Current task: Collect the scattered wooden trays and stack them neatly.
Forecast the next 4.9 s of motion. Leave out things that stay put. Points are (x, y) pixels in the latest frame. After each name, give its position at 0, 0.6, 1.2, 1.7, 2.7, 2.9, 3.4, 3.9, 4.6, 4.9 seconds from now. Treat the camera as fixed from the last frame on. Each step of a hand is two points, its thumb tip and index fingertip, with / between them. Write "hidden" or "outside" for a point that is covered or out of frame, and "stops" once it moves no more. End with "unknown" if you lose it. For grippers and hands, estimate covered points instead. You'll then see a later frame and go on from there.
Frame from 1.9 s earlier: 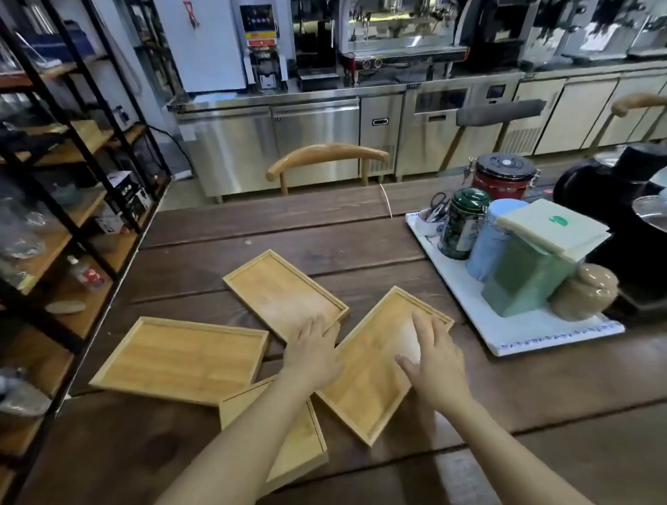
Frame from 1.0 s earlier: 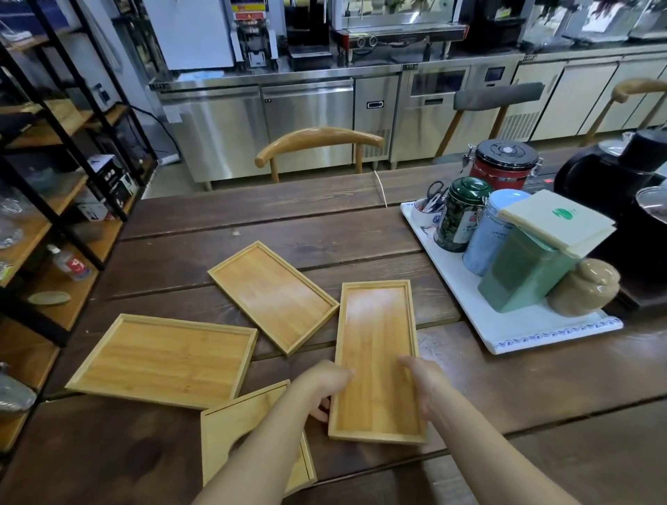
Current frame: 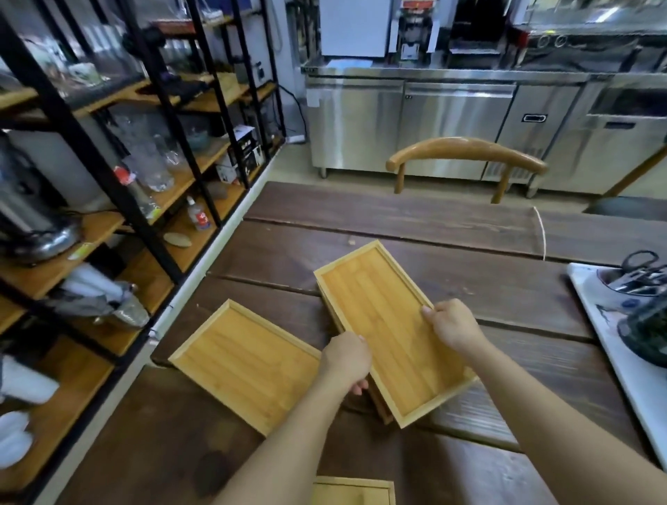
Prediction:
rectangular bamboo tray: (250, 362) (250, 362) (250, 362) (263, 369) (385, 321) (383, 326) (387, 327) (389, 324) (537, 360) (584, 380)
left hand: (359, 335)/(356, 362) (355, 330)/(348, 353) (250, 362)/(205, 372) (238, 380)/(233, 381) (357, 329)/(329, 313) (357, 334)/(330, 316) (362, 332)/(333, 315) (362, 327)/(345, 303) (502, 356)/(477, 322) (546, 375)/(518, 334)
right hand: (423, 306)/(429, 328) (416, 314)/(420, 330) (297, 359)/(305, 331) (285, 344)/(289, 339) (425, 303)/(423, 316) (422, 307)/(420, 319) (420, 320)/(412, 320) (424, 328)/(417, 323) (574, 378)/(559, 373) (628, 403)/(611, 408)

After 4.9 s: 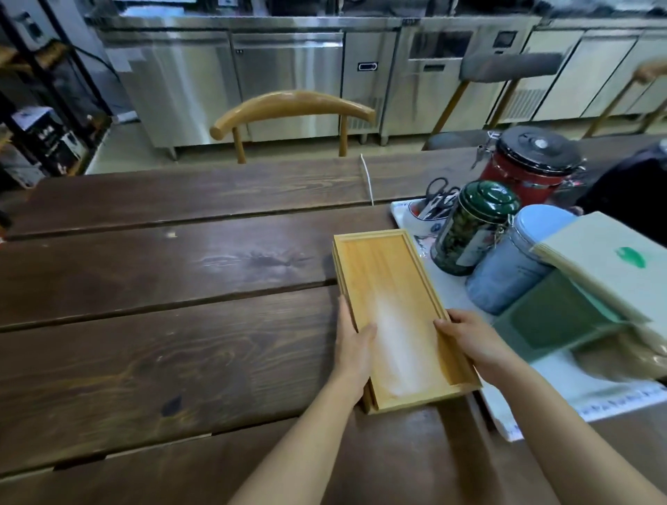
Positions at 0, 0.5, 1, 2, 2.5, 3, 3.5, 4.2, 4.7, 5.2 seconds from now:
rectangular bamboo tray: hidden hidden hidden (371, 380) (372, 383) (372, 393) hidden hidden hidden hidden
rectangular bamboo tray: (399, 314) (410, 315) (410, 316) (417, 319) (416, 318) (410, 315) (407, 316) stops
left hand: (372, 320)/(347, 288) (378, 319)/(349, 291) (379, 321)/(349, 292) (364, 269)/(340, 245) (362, 270)/(338, 251) (370, 299)/(345, 275) (373, 316)/(348, 288) (419, 390)/(396, 339) (400, 413)/(394, 405) (400, 412)/(392, 405)
right hand: (436, 320)/(427, 328) (439, 318)/(439, 307) (440, 319)/(441, 305) (429, 273)/(425, 260) (427, 274)/(426, 261) (434, 296)/(429, 282) (439, 319)/(434, 291) (453, 376)/(446, 331) (459, 405)/(468, 389) (458, 405)/(468, 389)

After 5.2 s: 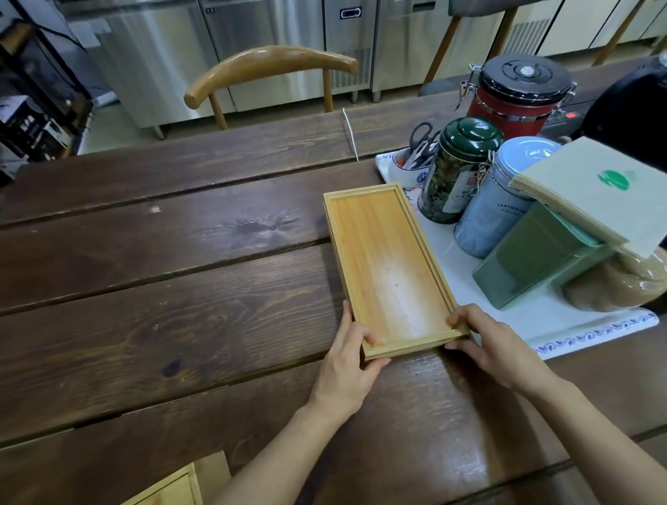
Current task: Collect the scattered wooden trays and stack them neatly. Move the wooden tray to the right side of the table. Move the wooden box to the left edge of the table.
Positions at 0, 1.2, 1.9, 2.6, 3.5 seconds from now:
wooden box with oval hole: (179, 487) (179, 487) (179, 487) outside outside
left hand: (388, 356)/(378, 349) (345, 346)/(323, 299) outside/(67, 504) outside outside
right hand: (445, 346)/(452, 330) (418, 334)/(429, 279) outside/(175, 434) outside outside

